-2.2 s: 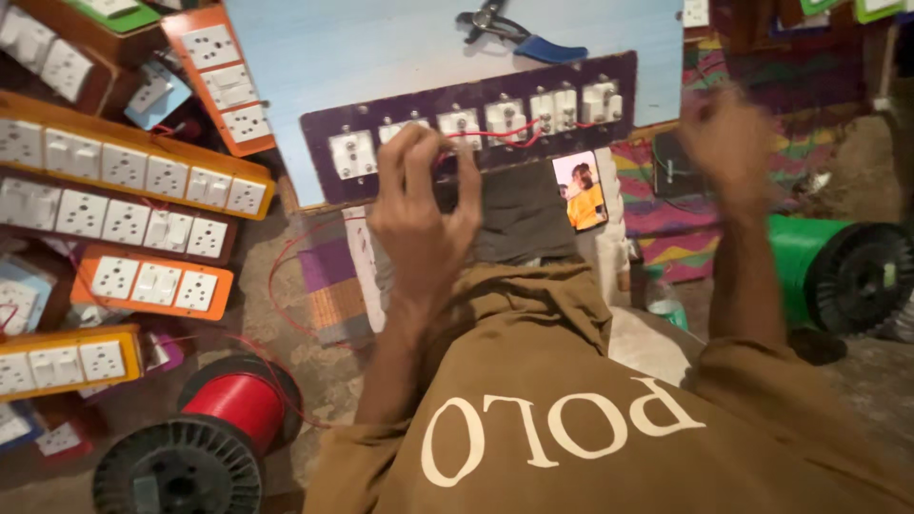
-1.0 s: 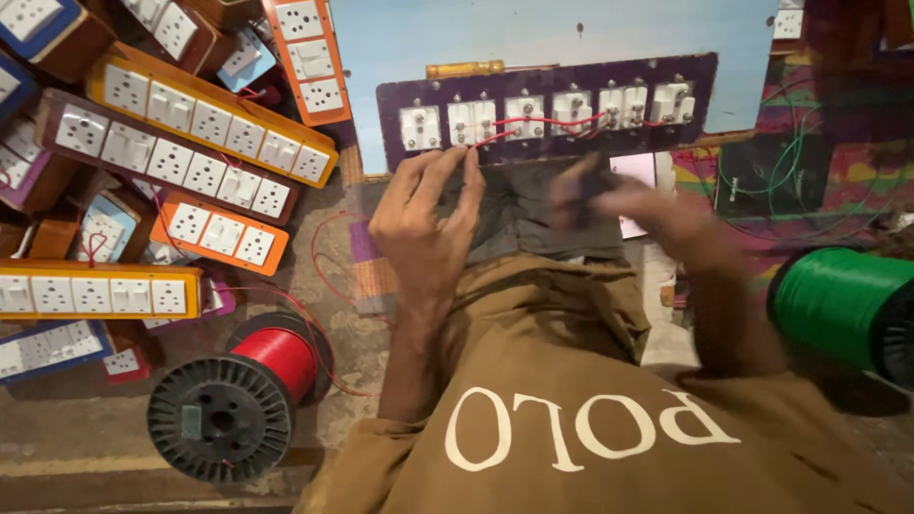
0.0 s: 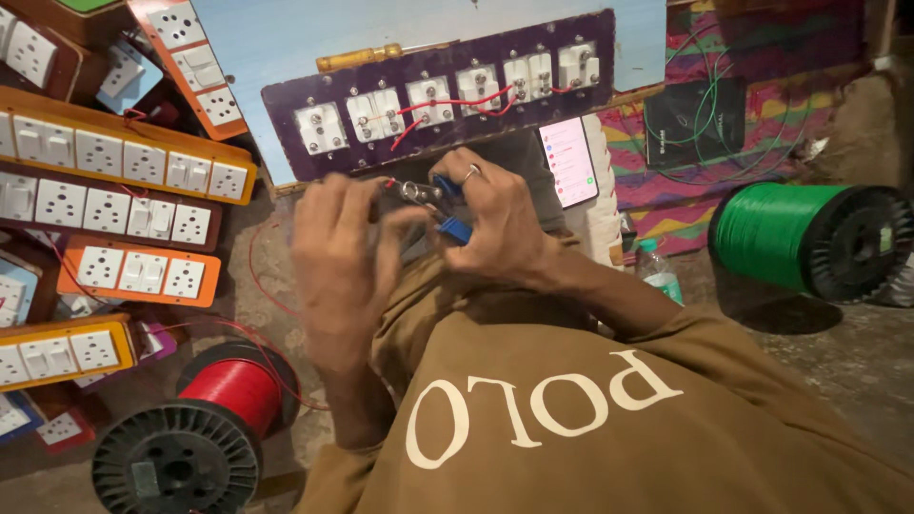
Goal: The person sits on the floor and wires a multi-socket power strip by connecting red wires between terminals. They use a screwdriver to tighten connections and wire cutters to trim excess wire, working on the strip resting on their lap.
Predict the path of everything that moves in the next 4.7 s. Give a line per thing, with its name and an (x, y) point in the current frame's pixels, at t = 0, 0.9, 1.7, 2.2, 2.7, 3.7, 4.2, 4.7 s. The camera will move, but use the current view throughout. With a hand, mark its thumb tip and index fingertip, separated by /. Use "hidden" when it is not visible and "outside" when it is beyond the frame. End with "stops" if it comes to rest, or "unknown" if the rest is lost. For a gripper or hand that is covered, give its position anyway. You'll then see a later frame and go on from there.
blue-handled wire cutters: (437, 208) (471, 153) (464, 136) (465, 123) (480, 46) hidden hidden outside
red wire: (261, 236) (269, 254) (258, 254) (258, 250) (256, 252) (273, 237) (280, 250) (288, 274)
left hand: (399, 216)/(379, 201) (402, 135)/(403, 107) (434, 116)/(411, 120) (452, 130)/(409, 127) (412, 117)/(402, 102) (412, 124)/(406, 111) (452, 132)/(396, 137) (439, 146)/(382, 149)
right hand: (432, 219)/(437, 179) (473, 160)/(470, 61) (477, 158)/(470, 63) (490, 133)/(477, 59) (494, 56)/(515, 3) unknown

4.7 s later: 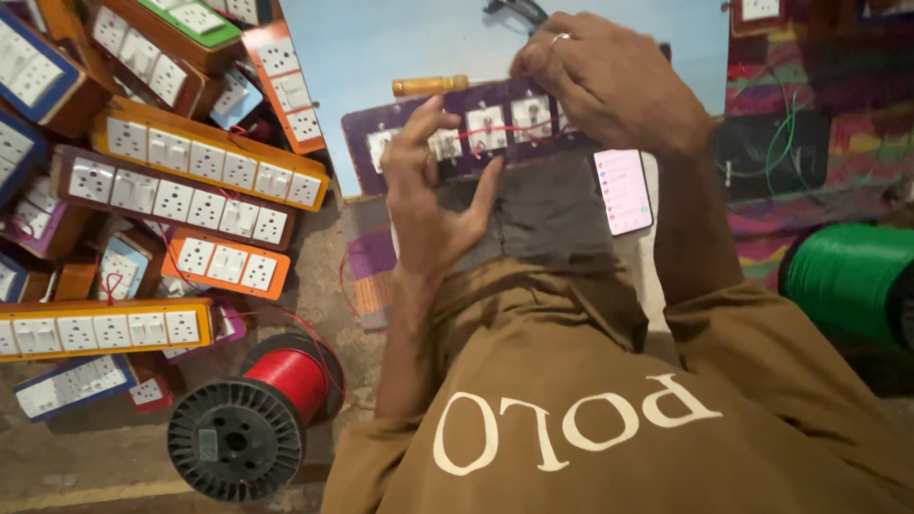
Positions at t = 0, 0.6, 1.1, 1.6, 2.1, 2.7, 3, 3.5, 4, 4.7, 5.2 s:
dark purple switchboard: (507, 124) (514, 133) (525, 123) (508, 129) (502, 119) (514, 126) (508, 127) (506, 125) (506, 125) (506, 125) (519, 117)
yellow-handled screwdriver: (447, 84) hidden hidden hidden hidden (719, 65) (683, 42) (559, 161) (545, 134) (618, 115) (714, 56)
red wire: (346, 260) (324, 276) (308, 343) (306, 269) (308, 256) (309, 247) (309, 239) (318, 184) (321, 181) (321, 183) (330, 340)
left hand: (486, 161)/(435, 159) (407, 175)/(357, 156) (391, 180)/(362, 180) (432, 190)/(355, 141) (415, 126)/(328, 135) (400, 100)/(334, 125) (409, 104)/(366, 90) (488, 137)/(467, 115) (483, 123)/(442, 113) (492, 153)/(441, 105) (441, 166)/(359, 139)
right hand: (528, 51)/(514, 54) (585, 10)/outside (670, 120)/(688, 104) (614, 166)/(619, 93) (641, 97)/(648, 81) (642, 64)/(654, 58) (628, 43)/(656, 56) (518, 149)/(508, 105) (526, 132)/(504, 96) (592, 108)/(578, 76) (685, 76)/(687, 51)

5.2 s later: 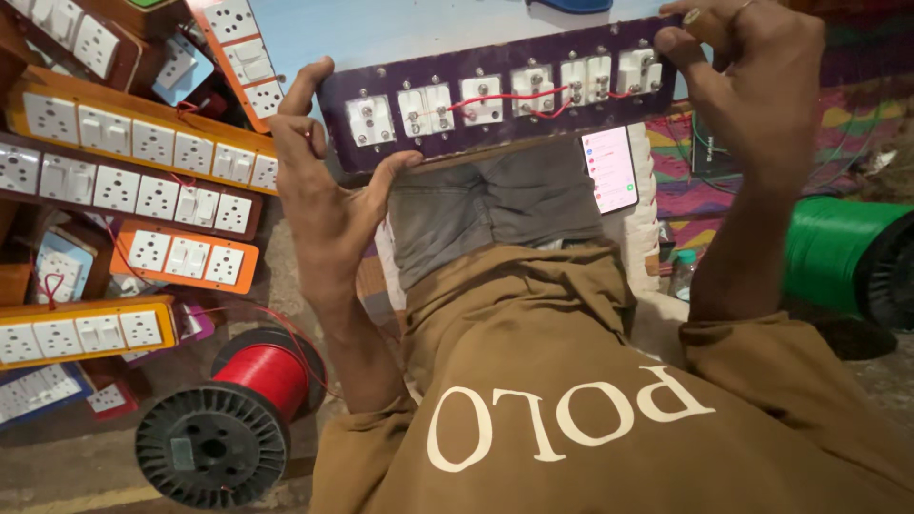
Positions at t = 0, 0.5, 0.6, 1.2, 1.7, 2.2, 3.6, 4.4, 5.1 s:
dark purple switchboard: (503, 97) (497, 98) (497, 98) (497, 98) (497, 98) (509, 98) outside hidden hidden
yellow-handled screwdriver: (703, 26) (596, 17) (522, 62) (521, 103) (517, 73) (659, 32) hidden hidden hidden
red wire: (307, 350) (292, 181) (293, 179) (296, 175) (298, 171) (297, 241) (322, 73) (328, 83) (332, 91)
left hand: (418, 152)/(325, 126) (502, 131)/(456, 77) (502, 133)/(459, 84) (465, 119)/(458, 96) (497, 113)/(452, 100) (381, 110)/(313, 79) (494, 2)/outside (463, 9)/(420, 13) (499, 23)/(445, 10)
right hand: (676, 48)/(679, 21) (560, 57)/(554, 37) (520, 68)/(516, 35) (511, 116)/(520, 100) (513, 73)/(514, 63) (618, 63)/(645, 14) outside outside outside

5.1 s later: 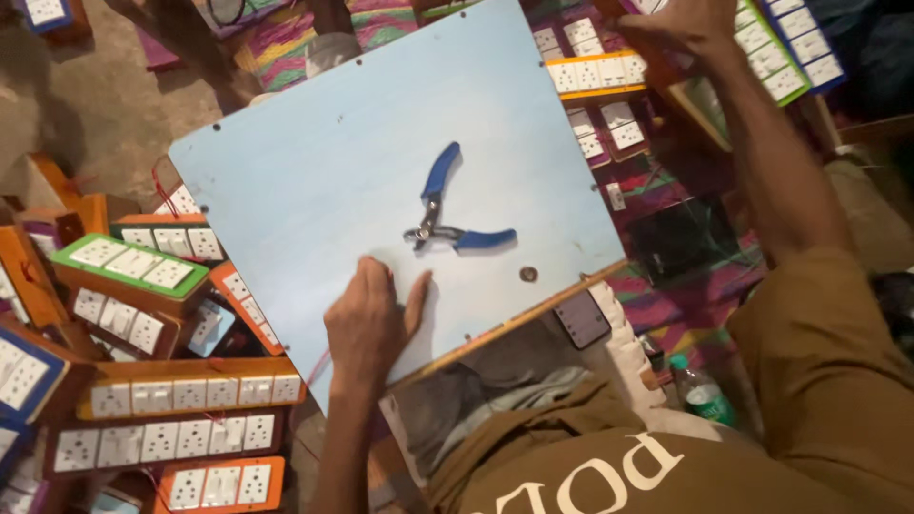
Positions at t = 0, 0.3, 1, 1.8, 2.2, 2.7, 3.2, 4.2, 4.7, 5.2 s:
magenta switchboard: hidden hidden (569, 271) (450, 336) (449, 326) (444, 320) stops
yellow-handled screwdriver: hidden hidden hidden hidden (569, 236) (482, 266) (401, 294) stops
blue-handled wire cutters: (446, 218) (446, 218) (446, 218) (446, 218) (446, 218) (446, 218) (471, 271) (524, 382) (530, 372) (502, 318)
red wire: (317, 368) (326, 369) (336, 491) outside (306, 488) outside (343, 486) (485, 375) (482, 368) (410, 335)
open wooden box: (697, 111) (656, 186) stops
left hand: (426, 273)/(385, 280) (433, 270)/(393, 276) (555, 400)/(478, 345) (388, 413)/(332, 406) (317, 378)/(318, 394) (314, 465)/(306, 473) (445, 395)/(453, 374) (498, 389)/(476, 406) (493, 370)/(457, 414) (417, 371)/(437, 367)

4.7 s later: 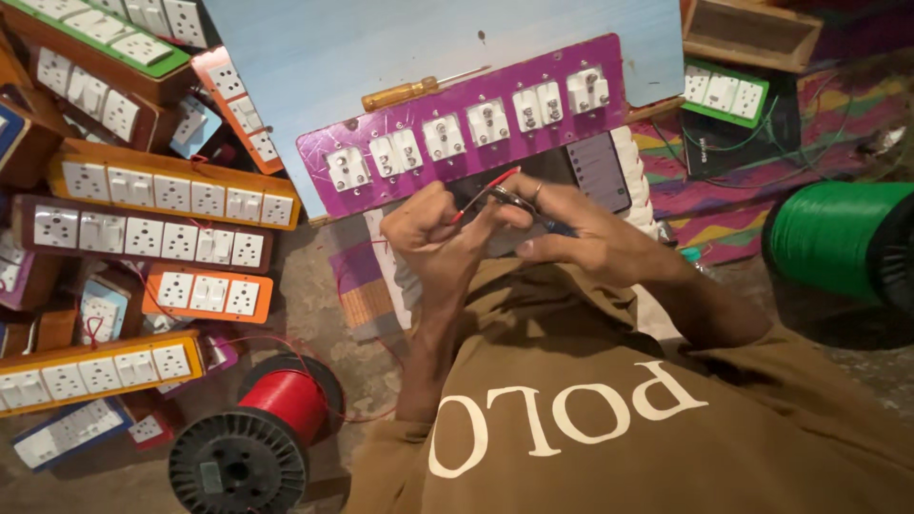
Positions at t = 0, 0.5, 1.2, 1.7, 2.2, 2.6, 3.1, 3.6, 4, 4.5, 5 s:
yellow-handled screwdriver: (418, 89) (418, 89) (418, 89) (418, 89) (418, 89) (418, 89) (418, 89) (418, 89) (418, 89) (505, 109) (602, 132)
blue-handled wire cutters: (534, 214) (517, 144) (488, 25) stops
red wire: (483, 193) (404, 118) (493, 185) (501, 198) (439, 165) (521, 190) (454, 172) (420, 178) (294, 348) (272, 311) (299, 283)
left hand: (495, 197)/(444, 238) (406, 163)/(431, 171) (489, 211)/(486, 205) (537, 236)/(502, 203) (460, 202)/(433, 216) (497, 214)/(499, 208) (423, 198)/(417, 184) (395, 208)/(389, 196) (346, 197)/(336, 193) (431, 179)/(427, 163) (463, 169)/(452, 157)
right hand: (523, 258)/(489, 205) (448, 128)/(407, 50) (574, 109)/(593, 107) (506, 212)/(512, 177) unknown

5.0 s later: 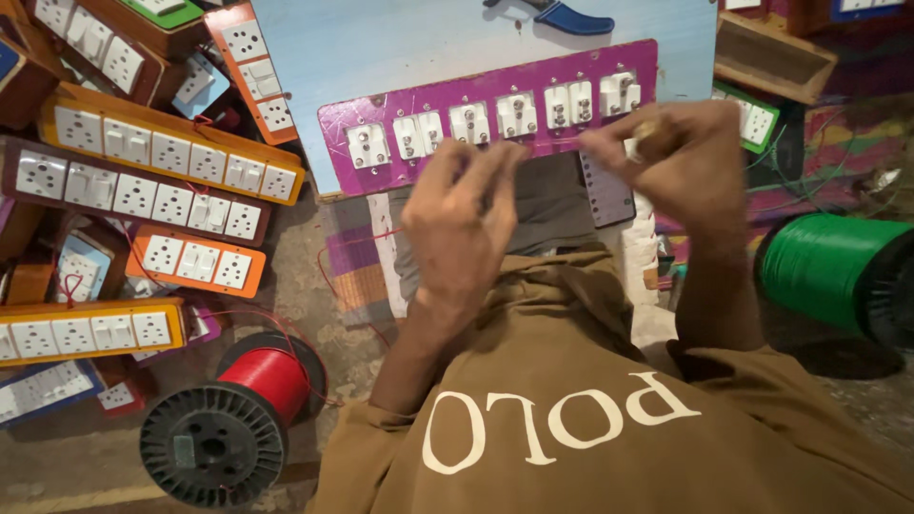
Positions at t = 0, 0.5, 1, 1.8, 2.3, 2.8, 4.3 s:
yellow-handled screwdriver: (653, 137) (706, 98) (656, 110) (624, 114) (613, 102) (617, 98) (604, 105)
red wire: (328, 250) (337, 242) (336, 242) (333, 238) (331, 232) (332, 225) (337, 232)
left hand: (510, 156)/(502, 141) (504, 118)/(491, 117) (508, 120)/(493, 116) (522, 119)/(510, 115) (527, 116)/(514, 107) (532, 115)/(521, 102) (550, 136)/(553, 79)
right hand: (597, 128)/(617, 141) (645, 89)/(656, 102) (603, 101)/(612, 96) (585, 102)/(583, 84) (575, 104)/(579, 98) stops

